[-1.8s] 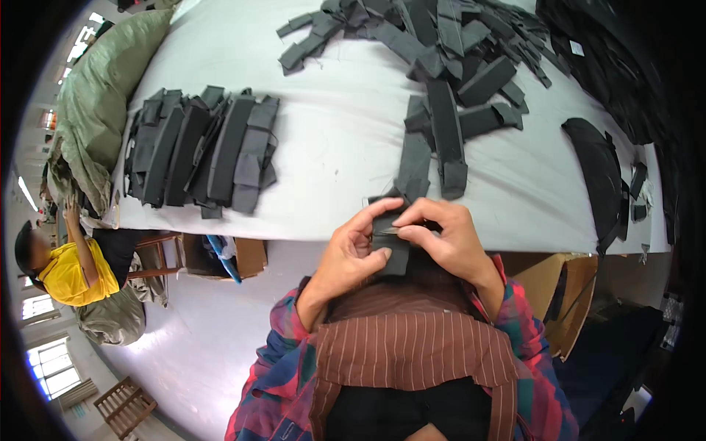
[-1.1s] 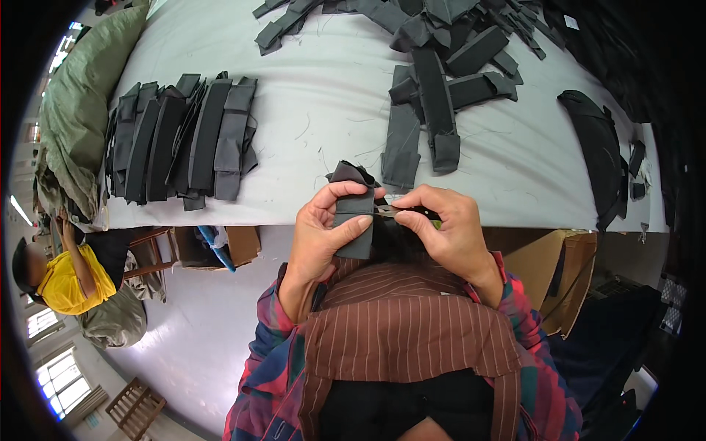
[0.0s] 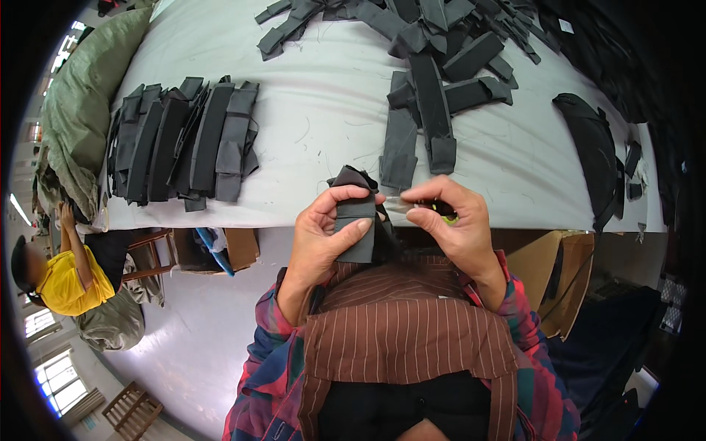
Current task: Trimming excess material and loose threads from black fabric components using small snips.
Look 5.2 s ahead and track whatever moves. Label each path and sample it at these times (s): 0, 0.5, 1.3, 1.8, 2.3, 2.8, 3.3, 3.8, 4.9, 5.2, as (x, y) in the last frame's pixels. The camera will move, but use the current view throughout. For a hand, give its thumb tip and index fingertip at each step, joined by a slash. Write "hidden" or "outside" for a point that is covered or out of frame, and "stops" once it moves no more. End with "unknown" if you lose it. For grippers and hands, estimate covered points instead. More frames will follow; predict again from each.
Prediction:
small thread snips with neon yellow ribbon: (425, 205) (457, 177) (415, 214) (431, 187) (418, 194) (402, 186) (402, 190) (388, 195) stops
black and gray fabric strap: (355, 213) (377, 190) (377, 196) (364, 201) (362, 210) (383, 212) (379, 209) (374, 214) (370, 169) (372, 167)
left hand: (370, 225)/(366, 194) (376, 221)/(349, 158) (363, 174)/(370, 185) (351, 179)/(356, 197) (352, 184)/(352, 206) (368, 197)/(368, 213) (365, 202)/(363, 214) (366, 204)/(358, 213) (363, 198)/(353, 189) (368, 198)/(357, 190)
right hand: (403, 218)/(408, 197) (426, 172)/(432, 164) (397, 208)/(391, 191) (420, 194)/(422, 173) (413, 199)/(414, 186) (401, 192)/(402, 173) (402, 194)/(407, 182) (398, 198)/(399, 186) (395, 207)/(392, 193) (389, 203)/(387, 193)

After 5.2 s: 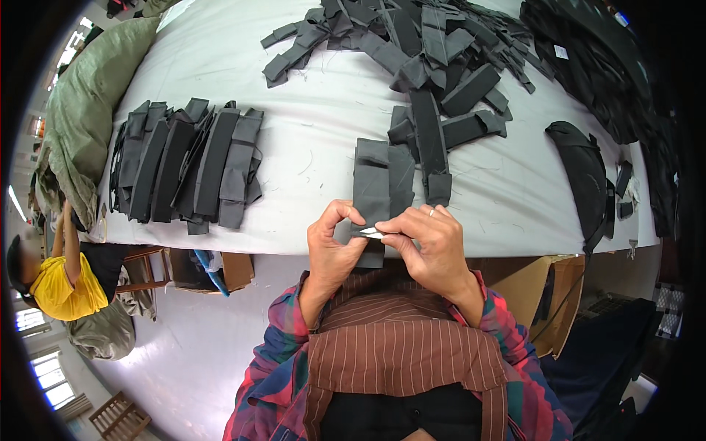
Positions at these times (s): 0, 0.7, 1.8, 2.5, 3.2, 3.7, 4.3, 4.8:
small thread snips with neon yellow ribbon: (384, 234) (408, 212) (414, 213) (409, 219) (392, 230) (421, 202) (434, 193) (415, 190)
black and gray fabric strap: (372, 201) (375, 196) (373, 201) (378, 206) (385, 222) (350, 221) (343, 230) (324, 231)
left hand: (367, 231)/(357, 223) (373, 225)/(360, 208) (367, 224)/(363, 205) (371, 231)/(366, 213) (377, 245)/(375, 232) (345, 233)/(340, 228) (329, 249)/(329, 231) (309, 259)/(309, 218)
right hand: (387, 237)/(386, 228) (387, 226)/(389, 209) (406, 217)/(412, 208) (401, 224)/(408, 218) (393, 232)/(397, 224) (407, 204)/(407, 192) (409, 191)/(412, 195) (393, 191)/(390, 175)

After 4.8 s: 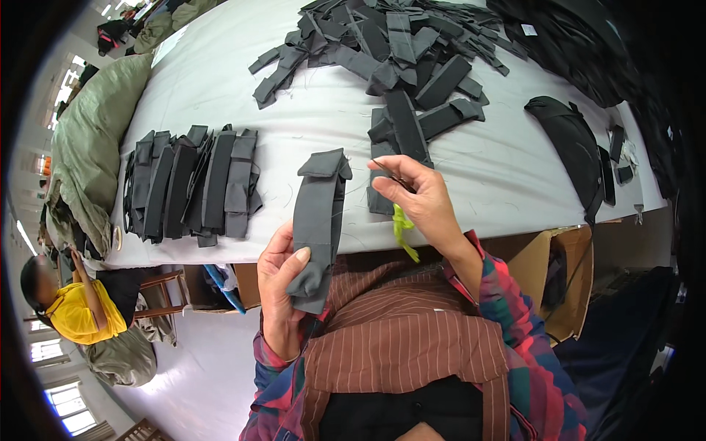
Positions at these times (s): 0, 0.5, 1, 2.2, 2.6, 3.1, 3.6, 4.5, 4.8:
small thread snips with neon yellow ribbon: (397, 180) (399, 192) (396, 206) (388, 211) (393, 235) (390, 241) (406, 231) (409, 226) (393, 242)
black and gray fabric strap: (318, 226) (330, 229) (307, 216) (348, 221) (355, 225) stops
left hand: (305, 252)/(304, 217) (311, 259)/(313, 219) (309, 251)/(294, 216) (350, 217)/(338, 196) (356, 224)/(346, 204) (361, 225)/(346, 208) (364, 227)/(348, 211) stops
right hand: (377, 183)/(372, 170) (373, 198)/(381, 205) (368, 213)/(376, 219) (371, 222)/(372, 201) (394, 240)/(393, 223) (396, 246)/(396, 234) (399, 238)/(400, 224) (409, 231)/(408, 219) (402, 244)/(400, 236)

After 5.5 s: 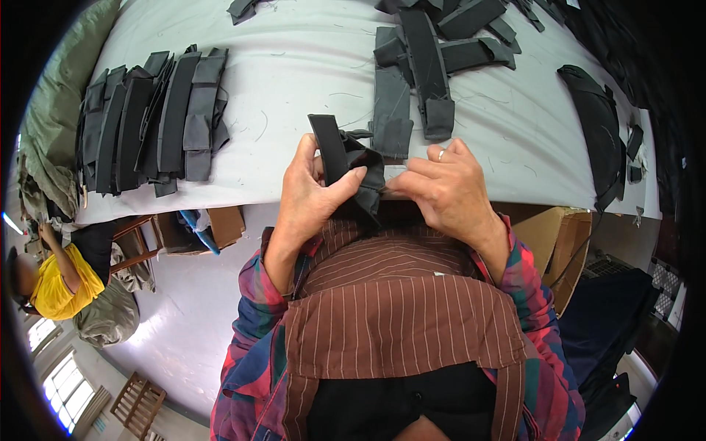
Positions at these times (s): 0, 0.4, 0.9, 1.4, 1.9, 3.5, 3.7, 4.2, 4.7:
small thread snips with neon yellow ribbon: (390, 192) (376, 185) (362, 188) (363, 188) (360, 195) hidden hidden (423, 165) (428, 152)
black and gray fabric strap: (351, 168) (348, 167) (342, 165) (346, 166) (345, 167) (345, 166) (347, 165) (328, 194) (97, 99)
left hand: (361, 170)/(340, 147) (356, 166)/(336, 147) (351, 168)/(331, 147) (350, 172)/(332, 148) (348, 172)/(331, 146) (353, 171)/(332, 148) (353, 171)/(333, 148) (314, 199)/(322, 169) (114, 104)/(94, 91)
right hand: (401, 190)/(407, 188) (383, 188)/(386, 183) (379, 188)/(383, 190) (370, 195)/(373, 185) (369, 199)/(373, 190) (378, 194)/(375, 193) (379, 196)/(377, 192) (426, 168)/(417, 158) (424, 155)/(417, 143)

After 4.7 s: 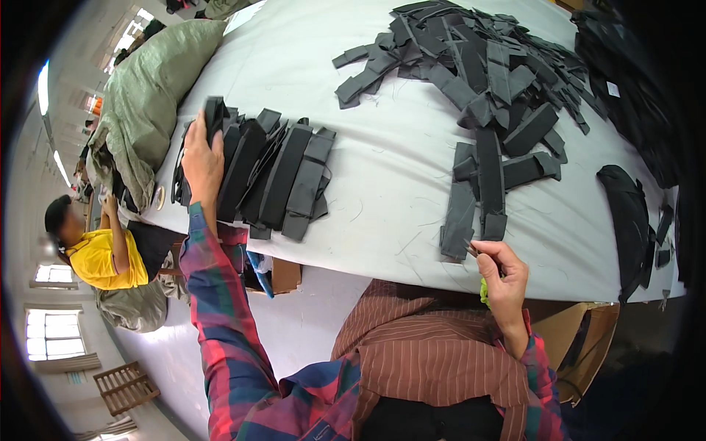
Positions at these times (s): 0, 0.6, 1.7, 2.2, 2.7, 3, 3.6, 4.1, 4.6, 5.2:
small thread snips with neon yellow ribbon: (481, 254) (516, 229) (501, 222) (466, 213) (445, 171) (429, 163) (441, 208) (452, 224) (473, 221) (477, 239)
black and gray fabric strap: (213, 127) (205, 150) stops
black and gray fabric strap: (491, 181) (491, 181) (422, 175) (407, 183) (399, 191) (396, 190) (410, 222) (421, 246) (429, 260) (422, 255)
left hand: (226, 137)/(209, 117) (432, 190)/(438, 176) (432, 199)/(437, 181) (417, 191)/(422, 178) (380, 183)/(414, 182) (376, 185)/(412, 180) (382, 214)/(416, 221) (397, 238)/(427, 247) (408, 253)/(433, 267) (396, 248)/(426, 249)
right hand: (478, 256)/(474, 245) (515, 232)/(510, 222) (494, 225)/(500, 208) (466, 215)/(468, 201) (446, 176)/(448, 165) (437, 168)/(438, 162) (439, 213)/(441, 196) (449, 227)/(453, 216) (464, 229)/(470, 220) (467, 242)/(475, 230)

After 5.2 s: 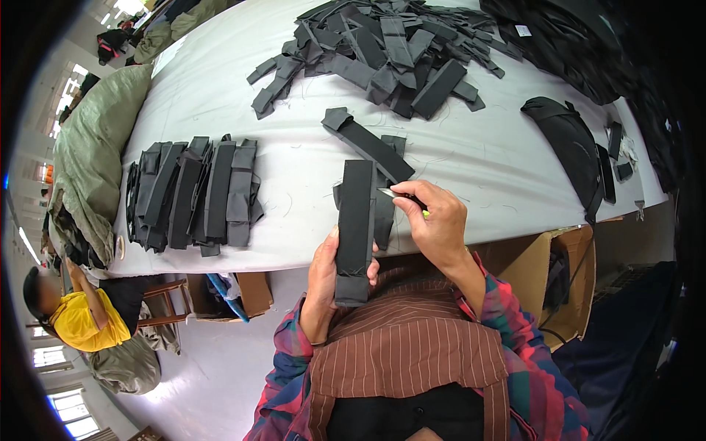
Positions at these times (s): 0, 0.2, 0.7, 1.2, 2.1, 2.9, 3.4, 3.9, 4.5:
small thread snips with neon yellow ribbon: (404, 197) (395, 208) (395, 208) (398, 199) (376, 245) (394, 235) (389, 244) (387, 272) (397, 272)
black and gray fabric strap: (355, 229) (353, 229) (353, 227) (358, 226) (358, 225) (342, 225) (349, 228) (346, 206) (334, 205)
left hand: (327, 229)/(360, 224) (325, 228)/(358, 223) (325, 226)/(356, 222) (329, 225)/(361, 220) (369, 267)/(370, 232) (360, 276)/(357, 234) (362, 281)/(362, 230) (340, 219)/(356, 211) (371, 260)/(361, 222)
right hand: (395, 204)/(398, 189) (390, 212)/(392, 197) (390, 212)/(391, 197) (393, 204)/(395, 191) (375, 248)/(375, 237) (393, 238)/(391, 225) (389, 246)/(387, 235) (376, 274)/(369, 260) (388, 271)/(379, 263)

